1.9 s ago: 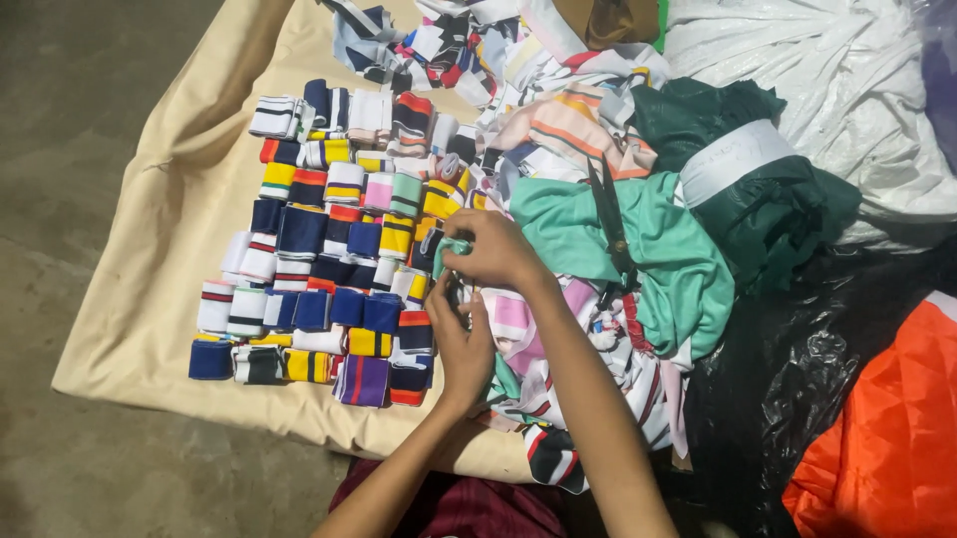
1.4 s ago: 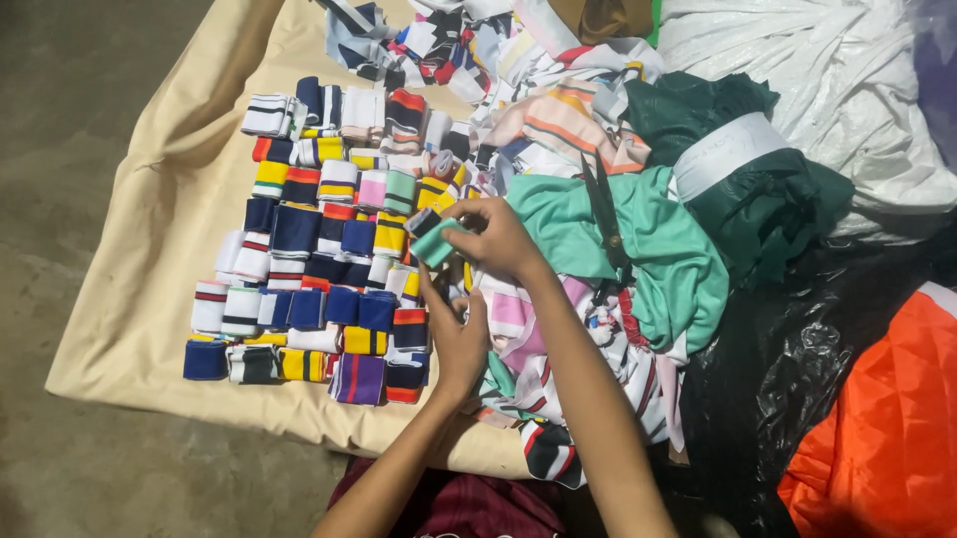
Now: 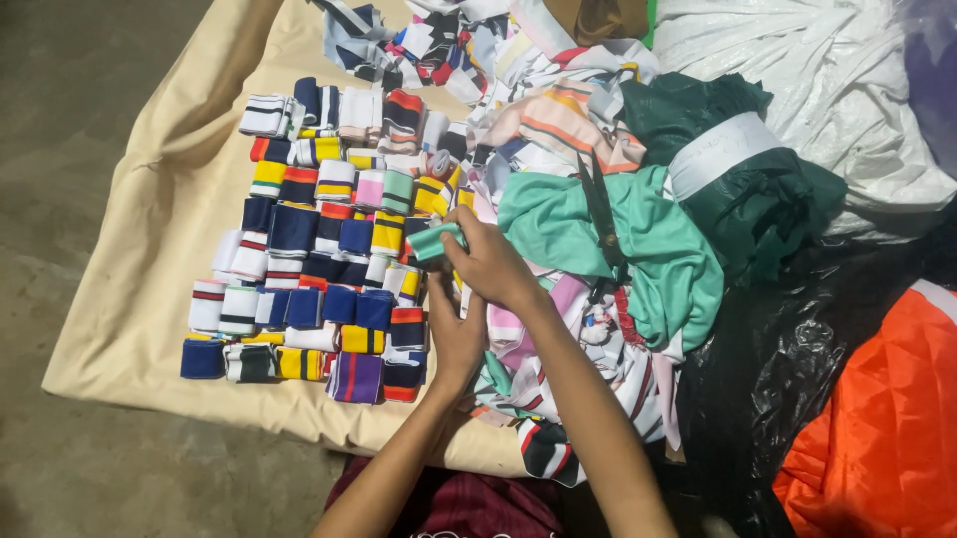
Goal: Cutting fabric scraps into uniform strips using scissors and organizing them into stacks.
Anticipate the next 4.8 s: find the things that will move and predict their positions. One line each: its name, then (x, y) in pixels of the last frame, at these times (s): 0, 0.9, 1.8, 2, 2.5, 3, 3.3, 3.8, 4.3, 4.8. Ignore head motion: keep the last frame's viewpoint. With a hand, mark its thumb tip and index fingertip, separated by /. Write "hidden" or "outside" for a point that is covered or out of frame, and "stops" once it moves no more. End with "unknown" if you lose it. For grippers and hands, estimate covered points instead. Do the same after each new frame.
small mint green fabric roll: (434, 244) (401, 287) (400, 277) (410, 276) (413, 284) stops
scissors with red and white handles: (607, 241) (607, 241) (607, 241) (607, 241) (607, 241) (607, 241) (612, 259) (635, 275) (661, 273) (637, 276)
large mint green fabric piece: (625, 242) (625, 242) (625, 242) (625, 242) (625, 242) (625, 242) (617, 243) (612, 245) (598, 245) (605, 247)
left hand: (478, 286)/(454, 259) (497, 314)/(497, 295) (459, 328)/(420, 284) (455, 329)/(424, 287) (578, 267)/(577, 251) (513, 249)/(531, 227) (563, 289)/(577, 268) (508, 279)/(523, 287) (558, 327)/(581, 302) (575, 333)/(602, 308)
right hand: (443, 241)/(443, 234) (412, 278)/(406, 269) (410, 270)/(413, 266) (435, 268)/(432, 262) (617, 249)/(611, 247) (608, 306)/(618, 309) (606, 324)/(627, 308) (615, 311)/(614, 316) (696, 381)/(621, 333) (703, 374)/(612, 334)

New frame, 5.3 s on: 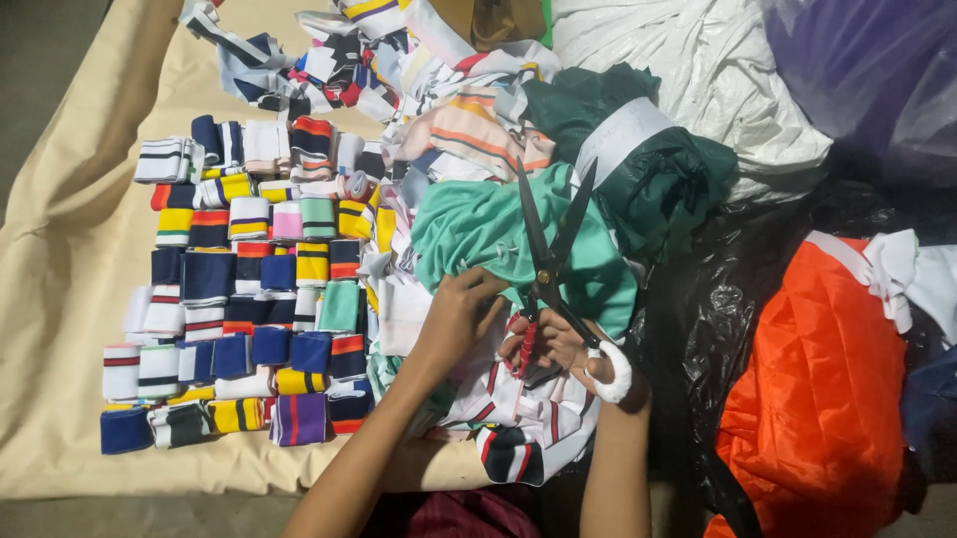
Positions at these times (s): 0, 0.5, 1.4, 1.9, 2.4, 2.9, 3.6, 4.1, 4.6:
scissors with red and white handles: (544, 276) (572, 204) (567, 186) (574, 209) (591, 201) (573, 209) (552, 176) (547, 285) (512, 309)
large mint green fabric piece: (516, 242) (491, 270) (524, 227) (518, 207) (520, 190) (500, 207) (497, 201) (516, 213) (555, 206)
left hand: (506, 298)/(512, 293) (481, 360)/(463, 375) (536, 237)/(532, 162) (519, 351)/(498, 273) (494, 234)/(507, 193) (472, 299)/(441, 274) (457, 291)/(439, 278) (463, 241)/(466, 243) (495, 156)/(489, 141)
right hand: (617, 363)/(540, 315) (628, 279)/(539, 262) (590, 255)/(525, 236) (600, 269)/(523, 247) (607, 273)/(534, 240) (597, 246)/(566, 243) (572, 216)/(506, 209) (589, 362)/(509, 332) (561, 384)/(495, 356)

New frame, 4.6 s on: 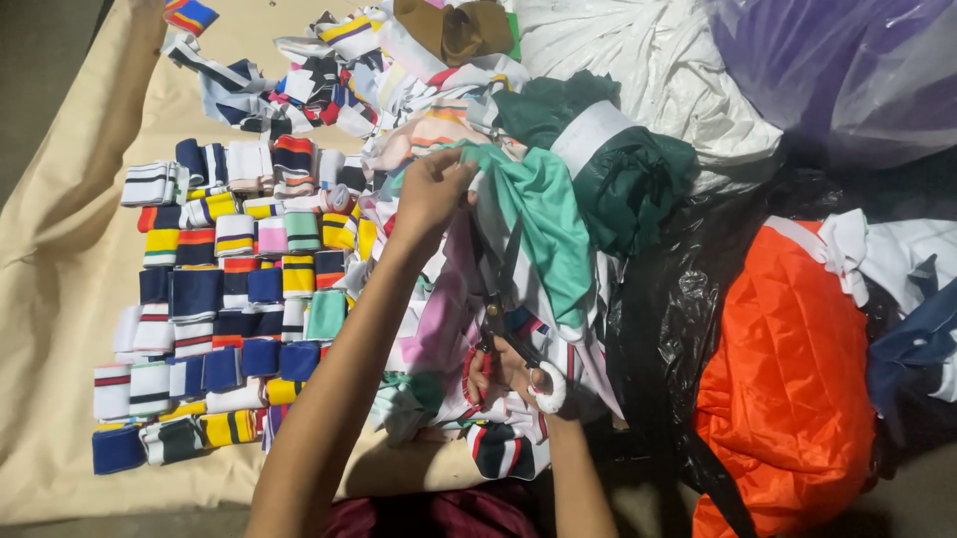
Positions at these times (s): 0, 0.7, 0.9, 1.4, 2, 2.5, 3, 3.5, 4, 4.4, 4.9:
scissors with red and white handles: (493, 306) (487, 310) (485, 317) (479, 322) stops
large mint green fabric piece: (531, 209) (506, 209) (505, 211) (502, 210) (497, 211) stops
left hand: (471, 164)/(466, 152) (461, 258)/(439, 229) (477, 270)/(446, 233) (468, 275)/(433, 231) (466, 276)/(431, 227) (463, 277)/(430, 226) (462, 279)/(430, 226) (466, 283)/(437, 231) stops
right hand: (545, 378)/(482, 356) (485, 394)/(467, 371) (473, 397)/(467, 373) (470, 415)/(465, 393) (466, 414)/(474, 397) (462, 397)/(474, 394) (466, 404)/(475, 395) (460, 397)/(478, 391) (459, 412)/(472, 392) (474, 412)/(473, 392) (467, 408)/(475, 389)

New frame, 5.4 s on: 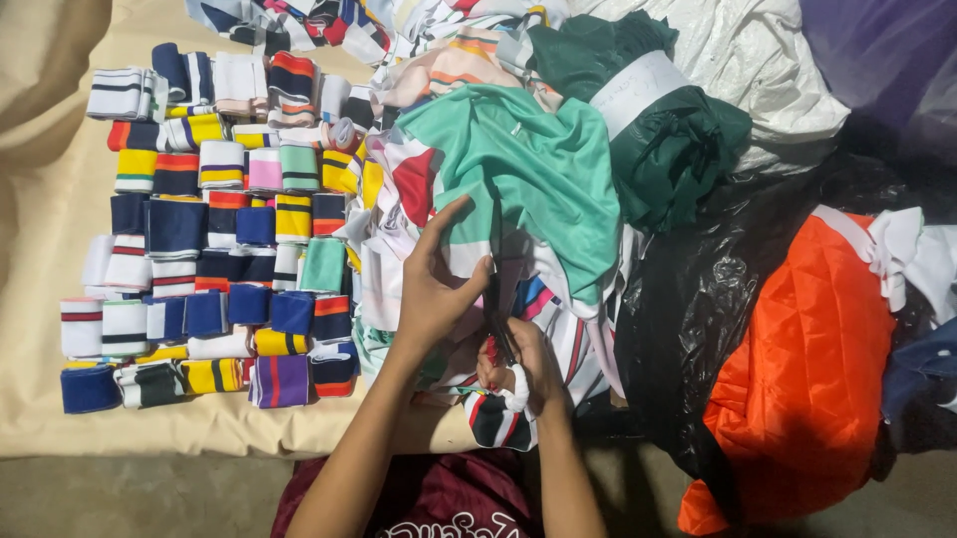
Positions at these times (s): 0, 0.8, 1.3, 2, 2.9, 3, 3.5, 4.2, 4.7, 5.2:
left hand: (491, 260)/(462, 196) (491, 260)/(462, 198) (478, 235)/(464, 207) (485, 248)/(459, 208) (478, 246)/(453, 208) (469, 239)/(451, 204) (468, 234)/(449, 208) (459, 237)/(445, 207) stops

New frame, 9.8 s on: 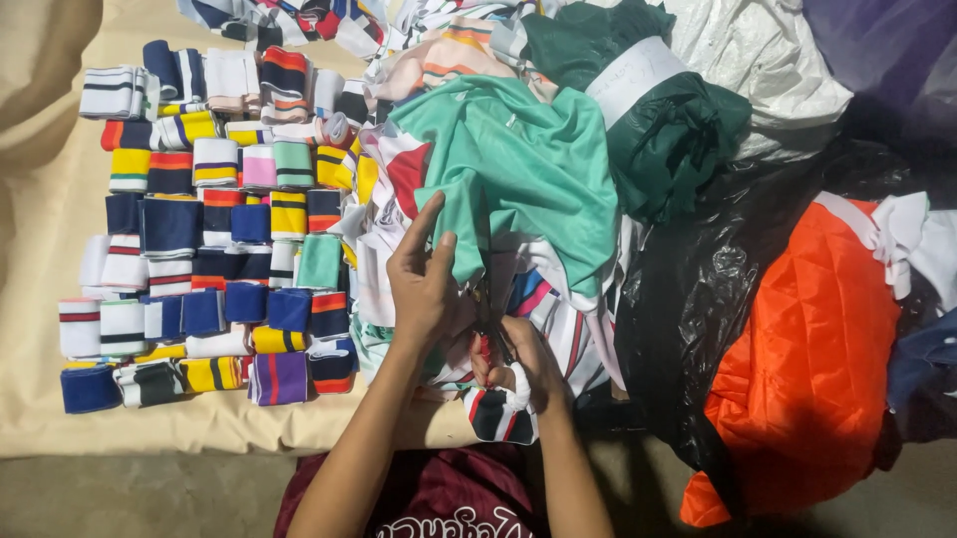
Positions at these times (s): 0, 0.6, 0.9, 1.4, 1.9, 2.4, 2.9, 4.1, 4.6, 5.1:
left hand: (451, 235)/(434, 196) (449, 235)/(434, 194) (450, 236)/(435, 196) (448, 237)/(434, 196) (462, 244)/(446, 199) (456, 246)/(444, 199) (462, 252)/(447, 202) (462, 237)/(438, 187) (469, 242)/(451, 199) (467, 242)/(446, 193)

